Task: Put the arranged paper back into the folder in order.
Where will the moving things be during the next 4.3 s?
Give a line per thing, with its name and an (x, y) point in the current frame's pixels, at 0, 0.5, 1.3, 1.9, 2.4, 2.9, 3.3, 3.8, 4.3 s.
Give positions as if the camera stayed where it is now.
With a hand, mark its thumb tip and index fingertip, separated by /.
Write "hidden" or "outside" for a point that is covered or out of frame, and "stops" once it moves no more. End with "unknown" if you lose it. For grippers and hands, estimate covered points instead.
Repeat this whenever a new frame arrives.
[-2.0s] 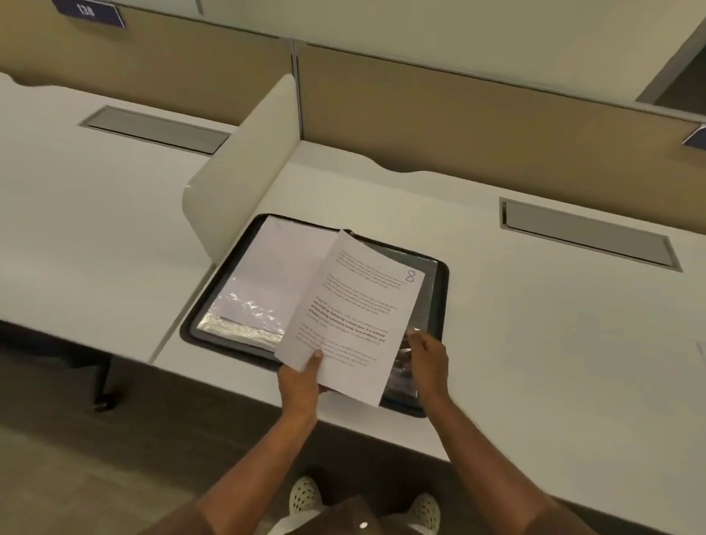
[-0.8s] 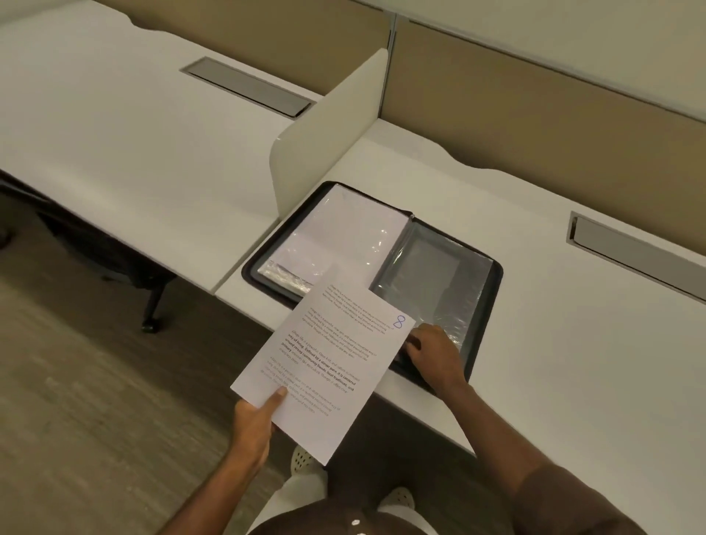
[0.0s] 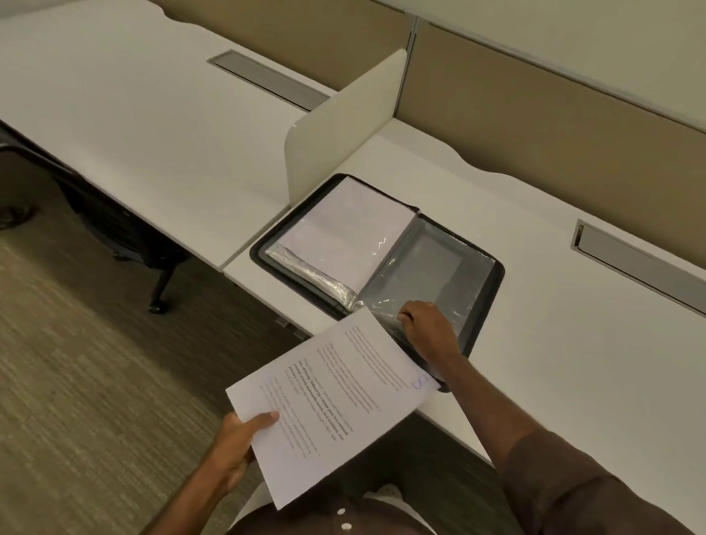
printed sheet numbered 8: (329, 400) (342, 401) (345, 379) (341, 383) (353, 368) (347, 364) (371, 369) (357, 365) (369, 367)
left hand: (277, 419)/(274, 402) (291, 423)/(288, 402) (301, 411)/(296, 390) (297, 410)/(297, 390) (307, 395)/(305, 376) (303, 385)/(300, 369) (330, 391)/(327, 379) (317, 383)/(317, 374) (364, 326)/(370, 304)
right hand: (404, 313)/(404, 324) (402, 314)/(402, 323) (399, 313)/(399, 317) (399, 312)/(400, 317) (400, 316)/(400, 318) (414, 311)/(413, 316) (459, 356)/(442, 363) (405, 368)/(397, 371) (409, 361)/(402, 364)

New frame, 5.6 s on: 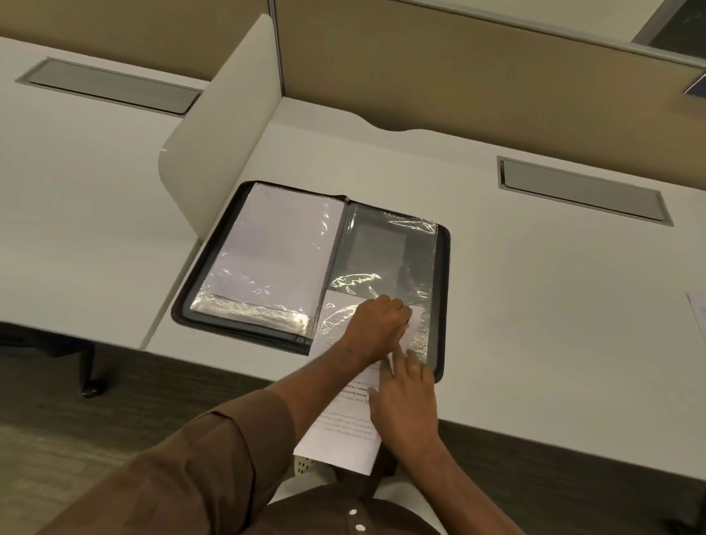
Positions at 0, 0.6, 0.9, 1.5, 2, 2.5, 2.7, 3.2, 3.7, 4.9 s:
printed sheet numbered 8: (355, 386) (362, 366) (371, 325) (377, 297) (383, 267) (384, 271) (384, 271) (385, 273) (358, 251) (276, 250)
left hand: (402, 328)/(399, 319) (398, 338)/(400, 326) (377, 306)/(374, 277) (334, 298)/(325, 268) (333, 297)/(325, 267) (334, 299)/(326, 268) (337, 298)/(327, 266) (413, 321)/(401, 294) (314, 271)/(315, 272) (276, 285)/(263, 256)
right hand: (365, 403)/(383, 364) (346, 377)/(363, 350) (361, 324)/(375, 298) (345, 341)/(359, 306) (359, 309)/(366, 279) (426, 353)/(416, 356) (427, 344)/(424, 345) (408, 307)/(426, 293) (397, 320)/(398, 300) (381, 305)/(397, 276)

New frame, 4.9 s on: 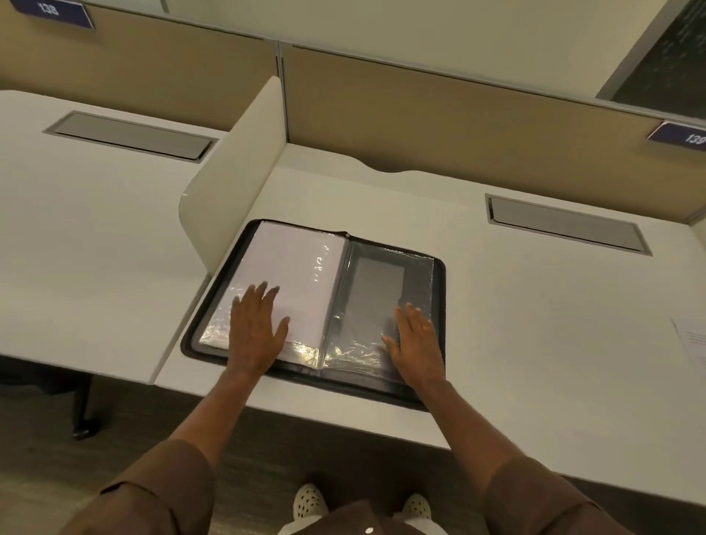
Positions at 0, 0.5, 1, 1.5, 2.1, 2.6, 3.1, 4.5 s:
printed sheet numbered 9: (695, 344) (695, 344) (695, 344) (695, 344) outside outside outside (410, 315)
left hand: (285, 317)/(273, 290) (434, 319)/(411, 276) (588, 341)/(568, 303) (702, 389)/(685, 350) outside/(705, 369) outside/(704, 366) (678, 342)/(664, 340) (370, 307)/(367, 306)
right hand: (384, 335)/(399, 307) (460, 328)/(472, 304) (600, 344)/(611, 326) outside outside outside outside (428, 372)/(429, 371)

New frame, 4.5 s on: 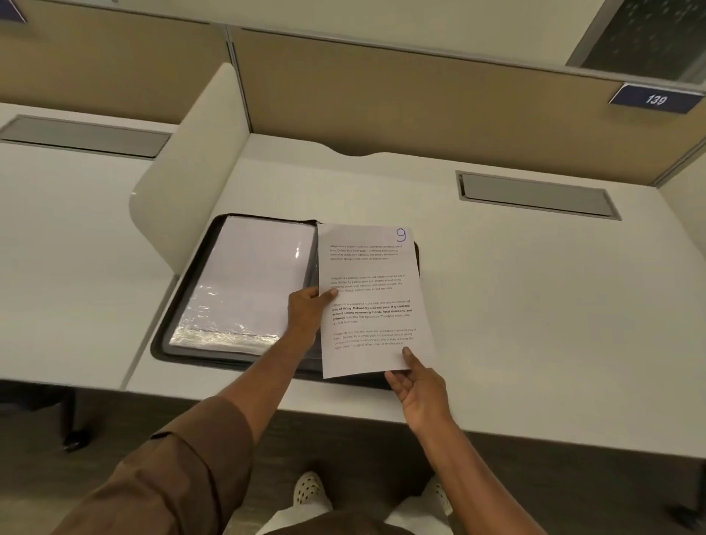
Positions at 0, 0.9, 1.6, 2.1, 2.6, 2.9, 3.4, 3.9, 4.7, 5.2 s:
printed sheet numbered 9: (372, 298) (378, 321) (344, 327) (335, 322) (266, 418) (278, 439) (307, 469) (308, 462) (322, 440) (315, 424)
left hand: (338, 293)/(335, 293) (331, 310)/(338, 328) (278, 324)/(306, 335) (310, 368)/(295, 360) (259, 474)/(239, 473) (258, 498)/(238, 492) (266, 523)/(257, 514) (272, 519)/(264, 504) (293, 486)/(287, 482) (295, 482)/(287, 475)
right hand: (398, 352)/(401, 351) (391, 380)/(405, 370) (383, 345)/(383, 339) (364, 345)/(364, 335) (356, 359)/(355, 341) (350, 357)/(354, 345) (350, 344)/(357, 347) (348, 344)/(356, 347) (353, 348)/(358, 352) (354, 348)/(356, 349)

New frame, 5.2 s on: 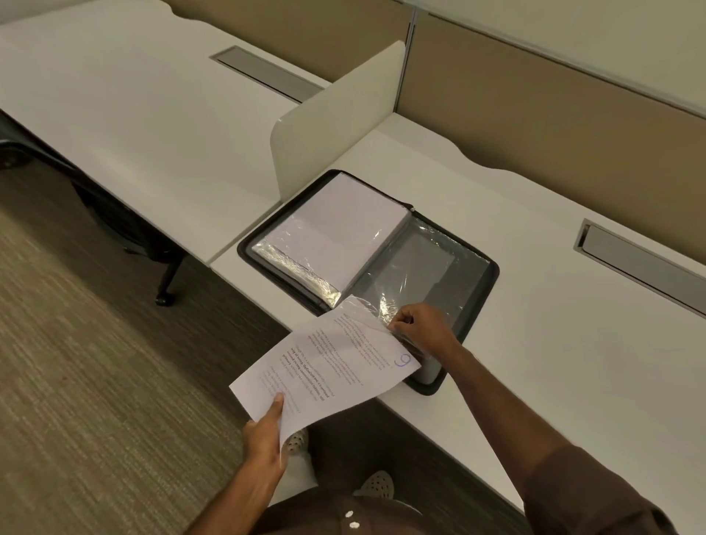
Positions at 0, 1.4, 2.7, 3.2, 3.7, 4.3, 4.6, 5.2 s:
printed sheet numbered 9: (325, 370) (402, 317) (421, 286) (420, 281) stops
left hand: (288, 401)/(285, 394) (333, 329)/(332, 336) (377, 270)/(381, 248) (371, 272)/(377, 249) (372, 273)/(377, 248) (354, 253)/(353, 229) (314, 235)/(302, 214) (292, 218)/(280, 210)
right hand: (390, 326)/(391, 328) (389, 329)/(392, 329) (382, 324)/(401, 304) (376, 330)/(397, 306) (380, 279)/(404, 269) (393, 277)/(414, 263) (400, 276)/(421, 263) (392, 271)/(415, 262)

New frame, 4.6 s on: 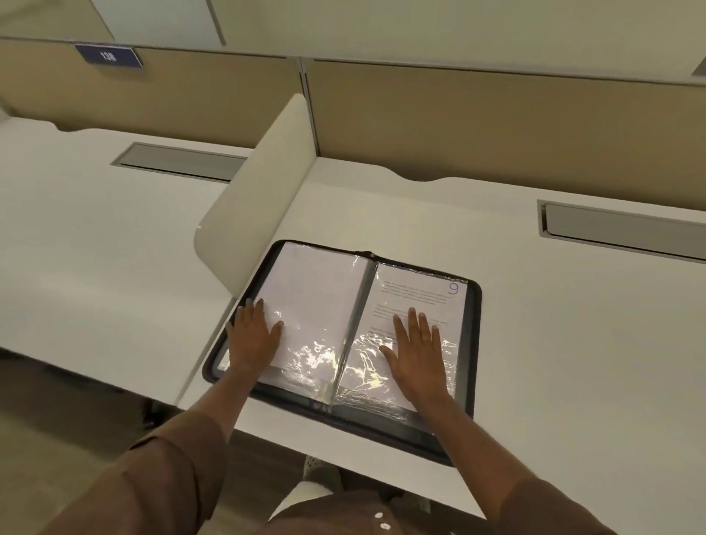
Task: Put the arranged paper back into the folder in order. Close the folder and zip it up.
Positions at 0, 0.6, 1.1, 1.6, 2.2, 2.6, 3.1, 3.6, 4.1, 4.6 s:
printed sheet numbered 8: (306, 311) (306, 311) (298, 307) (315, 298) hidden hidden hidden hidden hidden hidden
black zip folder with clear sleeves: (350, 336) (350, 336) (351, 334) (348, 332) (407, 343) (417, 358) stops
left hand: (280, 324)/(259, 305) (251, 314)/(234, 309) (240, 291)/(235, 294) (271, 254)/(283, 261) (415, 341)/(427, 299) (433, 378)/(439, 346) (428, 372)/(429, 341) (417, 326)/(413, 293) (367, 255)/(366, 239) (365, 257)/(367, 257)
right hand: (384, 343)/(400, 315) (374, 336)/(393, 313) (374, 337)/(391, 315) (333, 268)/(333, 254) (457, 294)/(444, 285) (466, 349)/(470, 332) (446, 355)/(464, 333) (434, 328)/(449, 305) (406, 255)/(402, 246) (382, 252)/(377, 254)

